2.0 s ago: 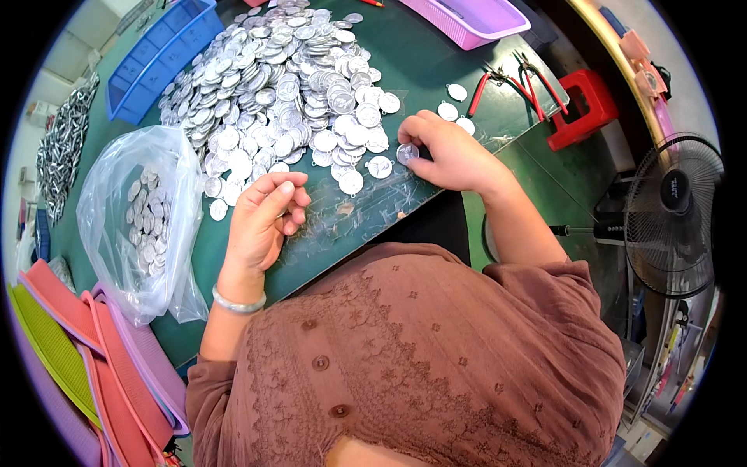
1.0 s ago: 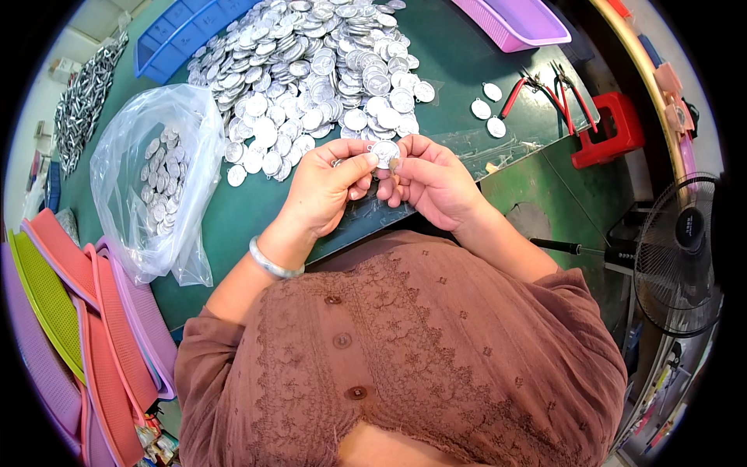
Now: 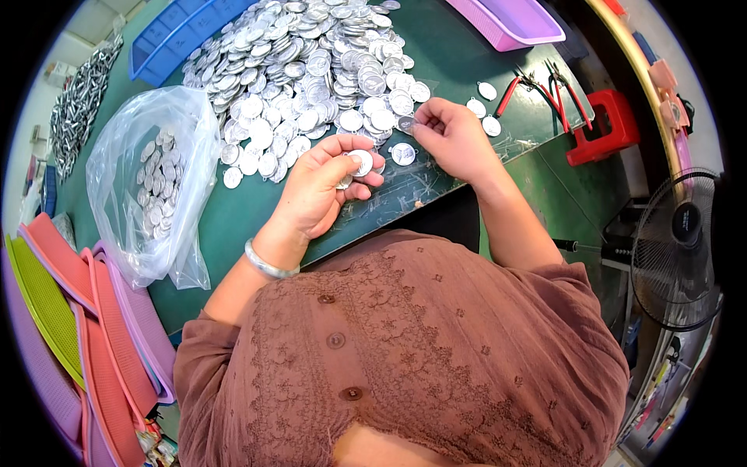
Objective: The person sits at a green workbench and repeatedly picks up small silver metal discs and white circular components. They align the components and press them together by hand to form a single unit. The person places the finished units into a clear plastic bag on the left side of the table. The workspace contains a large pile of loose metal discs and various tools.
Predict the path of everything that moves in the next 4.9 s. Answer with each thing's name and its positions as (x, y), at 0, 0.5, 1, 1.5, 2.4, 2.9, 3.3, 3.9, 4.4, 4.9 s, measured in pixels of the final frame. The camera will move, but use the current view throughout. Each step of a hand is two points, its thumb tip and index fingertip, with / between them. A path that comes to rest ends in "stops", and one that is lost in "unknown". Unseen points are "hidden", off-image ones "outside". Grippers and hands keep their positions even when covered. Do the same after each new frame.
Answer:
silver metal disc: (406, 124) (367, 148) (357, 162) hidden hidden hidden hidden hidden hidden hidden
silver metal disc: (403, 153) (403, 153) (402, 155) (386, 163) (351, 152) hidden hidden hidden hidden hidden
silver metal disc: hidden hidden hidden hidden hidden (393, 130) (363, 136) (363, 136) (347, 143) (352, 146)
left hand: (360, 153)/(368, 148) (358, 146)/(361, 149) (348, 151)/(353, 150) (366, 159)/(373, 152) (353, 158)/(353, 148) (346, 155)/(351, 143) (349, 146)/(351, 144) (345, 142)/(359, 141) (330, 138)/(356, 134) (336, 142)/(360, 138)
right hand: (413, 133)/(420, 129) (399, 144)/(397, 139) (411, 165)/(412, 142) (396, 170)/(392, 147) (394, 141)/(392, 115) (401, 126)/(396, 115) (375, 138)/(375, 136) (376, 137)/(374, 133) (396, 125)/(391, 109) (400, 134)/(395, 112)

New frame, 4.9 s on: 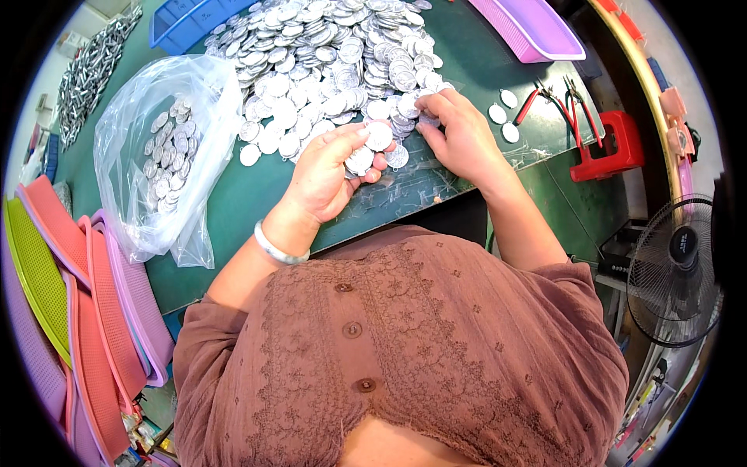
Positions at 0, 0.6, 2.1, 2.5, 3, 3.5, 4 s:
silver metal disc: (409, 106) (409, 109) (363, 135) (360, 129) hidden hidden hidden
left hand: (364, 129)/(387, 129) (368, 140)/(379, 132) (355, 127)/(362, 126) (345, 120)/(362, 126) (328, 105)/(381, 128) (318, 103)/(391, 136) (344, 114)/(382, 131)
right hand: (424, 130)/(422, 108) (422, 122)/(416, 99) (414, 130)/(410, 110) (407, 130)/(410, 117) (406, 126)/(414, 118) (411, 121)/(415, 117) (422, 107)/(421, 111)

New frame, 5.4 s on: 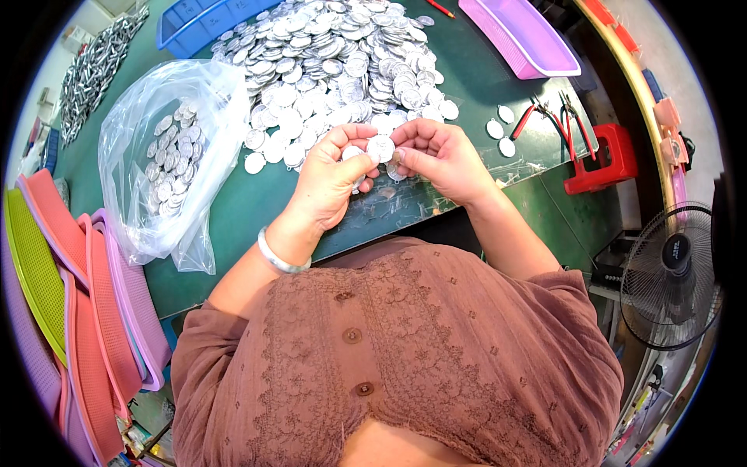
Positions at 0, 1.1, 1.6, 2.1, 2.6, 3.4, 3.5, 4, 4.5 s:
silver metal disc: (381, 148) (357, 157) hidden hidden hidden hidden hidden hidden hidden
silver metal disc: (396, 170) (397, 168) (389, 157) (381, 153) hidden hidden hidden hidden hidden
silver metal disc: hidden hidden hidden (410, 139) (404, 144) (380, 143) (383, 146) stops
handful of silver discs: (354, 166) (348, 180) (357, 183) (357, 185) (356, 177) (351, 175) (352, 176) (357, 184) (356, 184)
left hand: (375, 156)/(373, 133) (356, 145)/(365, 134) (372, 146)/(379, 152) (374, 153)/(373, 149) (367, 147)/(375, 144) (370, 148)/(370, 130) (374, 151)/(373, 133) (370, 146)/(374, 152) (371, 149)/(375, 149)
right hand: (399, 153)/(392, 144) (403, 178)/(411, 161) (406, 165)/(407, 158) (417, 154)/(419, 140) (417, 139)/(411, 136) (401, 154)/(392, 151) (400, 154)/(393, 152) (405, 148)/(400, 153) (403, 149)/(398, 150)

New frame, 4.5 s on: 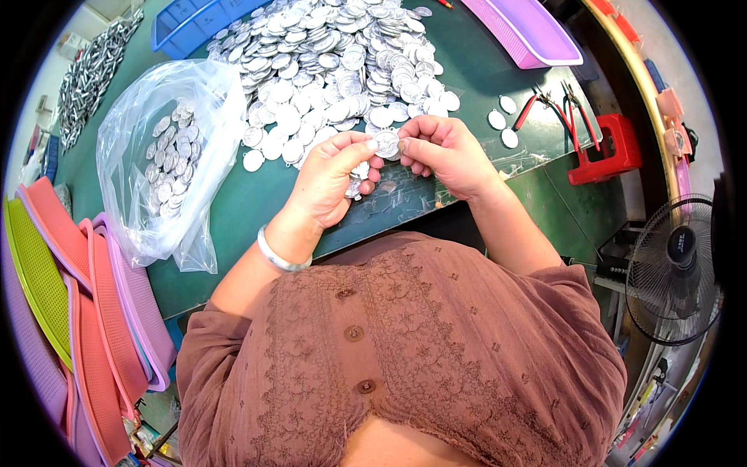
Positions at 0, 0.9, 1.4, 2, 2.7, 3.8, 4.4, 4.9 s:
silver metal disc: (386, 144) (373, 140) (368, 150) hidden hidden hidden hidden hidden
silver metal disc: hidden hidden (403, 138) (403, 140) (406, 144) (384, 145) stops
handful of silver discs: (356, 179) (359, 173) (356, 176) (275, 151) hidden hidden hidden hidden
left hand: (370, 143)/(374, 143) (355, 128)/(380, 143) (354, 128)/(380, 147) (280, 113)/(292, 97) (352, 142)/(360, 131) (376, 144)/(380, 141) (371, 151)/(378, 139) (363, 156)/(375, 135)
right hand: (403, 142)/(398, 143) (388, 145)/(381, 146) (418, 137)/(415, 130) (415, 152)/(412, 137) (416, 139)/(413, 141) (395, 150)/(396, 149) (396, 157)/(398, 154) (393, 161)/(396, 156)

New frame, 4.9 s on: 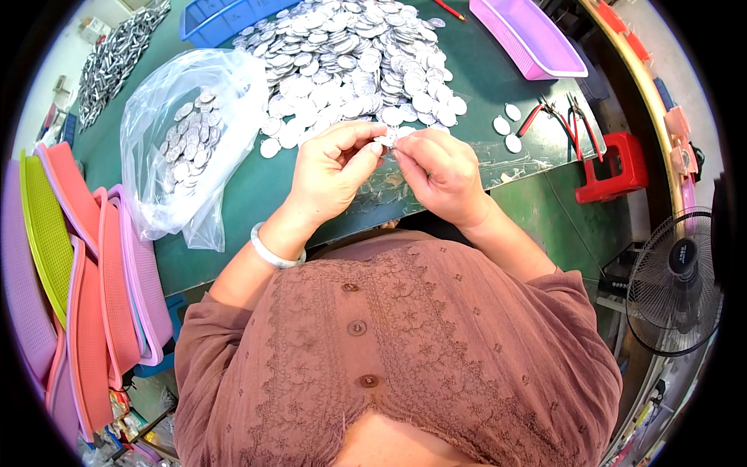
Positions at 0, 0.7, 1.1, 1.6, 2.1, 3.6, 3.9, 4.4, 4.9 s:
silver metal disc: (388, 139) (385, 147) (382, 144) (377, 137) (377, 135) (396, 150) (391, 158) (388, 162) hidden
silver metal disc: hidden hidden hidden hidden hidden (422, 129) (413, 138) (401, 139) hidden
left hand: (373, 148)/(386, 130) (373, 154)/(383, 138) (372, 151)/(380, 121) (371, 146)/(378, 122) (372, 143)/(379, 118) (401, 135)/(407, 129) (400, 137)/(404, 137) stops
right hand: (400, 153)/(403, 149) (402, 162)/(399, 153) (397, 161)/(398, 154) (386, 157)/(390, 151) (383, 156)/(388, 150) (438, 127)/(431, 127) (428, 133)/(420, 132) (459, 129)/(457, 124) (438, 146)/(450, 137)

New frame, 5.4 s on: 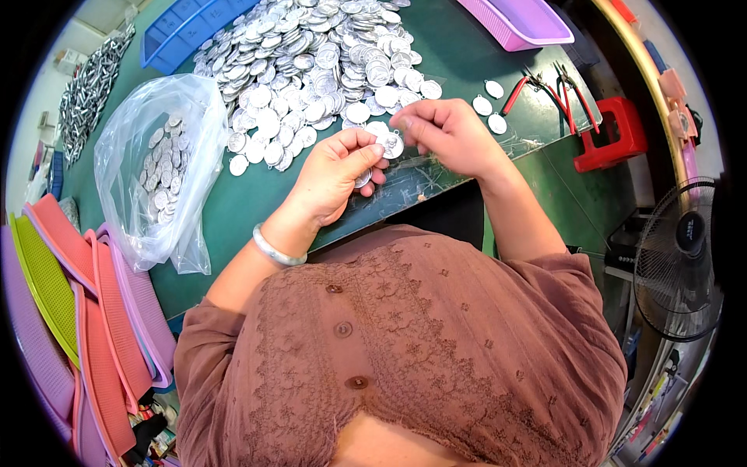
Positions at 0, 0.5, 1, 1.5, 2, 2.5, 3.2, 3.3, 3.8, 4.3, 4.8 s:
silver metal disc: (390, 145) (381, 140) (380, 138) (451, 121) (465, 118) (479, 115) (479, 115) (479, 115) (479, 115) hidden hidden
silver metal disc: hidden hidden hidden hidden hidden (377, 127) (357, 153) hidden hidden hidden hidden
silver metal disc: hidden hidden hidden (400, 136) (400, 136) (400, 136) (397, 132) (404, 124) (380, 152) (368, 154) hidden
silver metal disc: hidden hidden hidden hidden hidden hidden (395, 108) (395, 108) (395, 108) (395, 121) (391, 124)
left hand: (378, 148)/(381, 145) (373, 148)/(375, 144) (370, 145)/(371, 143) (372, 152)/(380, 149) (367, 150)/(376, 150) (360, 140)/(369, 138) (358, 149)/(363, 141) (360, 149)/(365, 142) (367, 147)/(369, 150) (360, 148)/(358, 148) (359, 148)/(364, 140)
right hand: (406, 122)/(400, 122) (418, 109)/(425, 107) (407, 141)/(402, 135) (465, 126)/(462, 126) (415, 112)/(422, 102) (387, 123)/(387, 123) (406, 138)/(412, 130) (409, 124)/(416, 126) (404, 117)/(399, 119) (409, 134)/(407, 116) (400, 117)/(398, 119)

